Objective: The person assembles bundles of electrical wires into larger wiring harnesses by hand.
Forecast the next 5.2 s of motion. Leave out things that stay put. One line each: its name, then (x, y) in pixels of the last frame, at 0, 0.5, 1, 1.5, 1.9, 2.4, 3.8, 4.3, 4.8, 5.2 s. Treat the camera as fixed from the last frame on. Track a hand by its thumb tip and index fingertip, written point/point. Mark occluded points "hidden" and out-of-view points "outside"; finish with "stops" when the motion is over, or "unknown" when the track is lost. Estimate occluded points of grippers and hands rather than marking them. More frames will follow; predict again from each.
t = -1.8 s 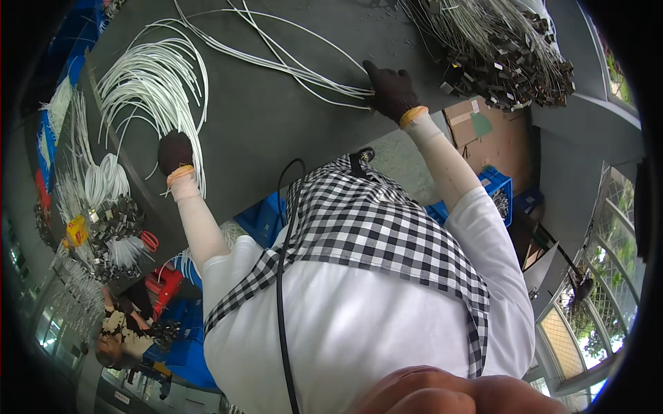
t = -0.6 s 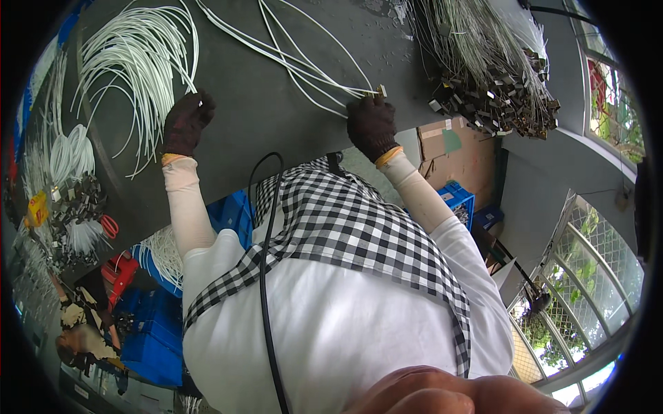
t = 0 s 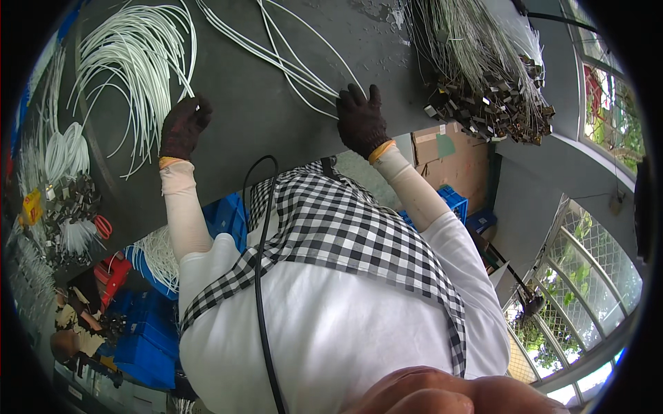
pair of white insulating sleeves: (166, 51) (165, 49) (225, 39) (210, 29) (204, 19) outside (311, 19) (419, 37) (421, 64) (416, 58)
pair of thin wires with metal terminals: hidden hidden hidden hidden hidden hidden (425, 69) (440, 149) (434, 184) (425, 183)
bunch of white-sleeved wires with terminals: (288, 67) (285, 67) (303, 64) stops
left hand: (189, 103)/(198, 98) (206, 101)/(214, 94) (301, 121)/(308, 114) (272, 100)/(278, 95) (268, 90)/(272, 86) (309, 62)/(318, 59) (358, 103)/(363, 105) (433, 105)/(441, 107) (444, 135)/(447, 133) (438, 118)/(439, 120)
right hand: (344, 119)/(341, 101) (329, 132)/(325, 109) (306, 128)/(301, 130) (335, 142)/(339, 117) (343, 130)/(350, 107) (417, 117)/(420, 116) (434, 90)/(443, 91) (425, 189)/(425, 185) (433, 244)/(438, 237) (411, 234)/(406, 230)

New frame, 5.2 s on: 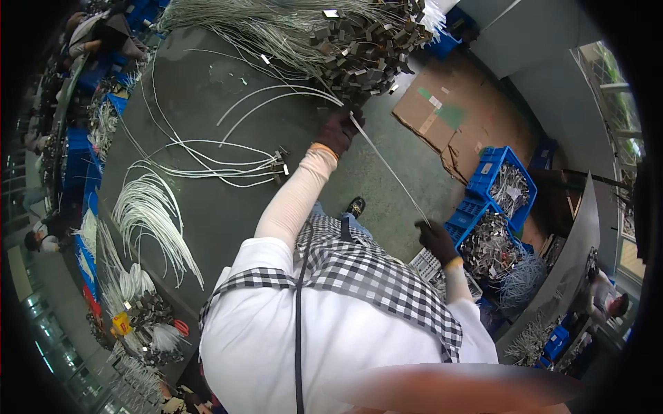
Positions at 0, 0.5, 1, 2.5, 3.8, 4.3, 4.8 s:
pair of white insulating sleeves: (280, 90) (283, 87) (257, 81) (205, 98) (203, 108) (247, 81) (196, 88)
pair of thin wires with metal terminals: (390, 170) (389, 180) (361, 160) (323, 146) (311, 153) (336, 160) (340, 158)
left hand: (347, 109)/(352, 108) (356, 128)/(360, 128) (318, 108)/(327, 106) (246, 108)/(259, 102) (249, 114)/(257, 107) (329, 153)/(334, 147) (264, 95)/(284, 89)
right hand: (420, 227)/(415, 226) (419, 233)/(413, 229) (392, 208)/(385, 202) (366, 194)/(358, 186) (355, 198)/(347, 188) (344, 175)/(338, 167) (385, 212)/(380, 214)

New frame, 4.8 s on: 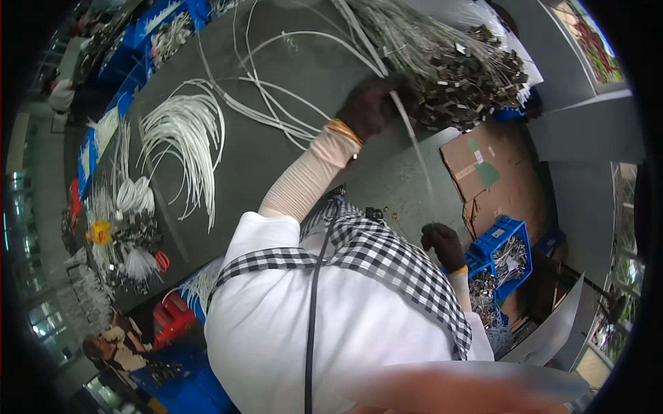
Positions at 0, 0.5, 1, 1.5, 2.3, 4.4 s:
pair of white insulating sleeves: (337, 39) (398, 50) (424, 49) (421, 56) (411, 41) (401, 95)
pair of thin wires with metal terminals: (423, 166) (433, 177) (434, 177) (432, 177) (426, 170) (363, 32)
left hand: (398, 82)/(411, 87) (428, 108)/(438, 115) (442, 140)/(449, 151) (438, 133)/(444, 130) (433, 137)/(439, 142) outside
right hand: (429, 228)/(423, 228) (435, 215)/(427, 212) (425, 207)/(419, 201) (426, 193)/(421, 185) (421, 195)/(420, 178) (433, 196)/(430, 192)

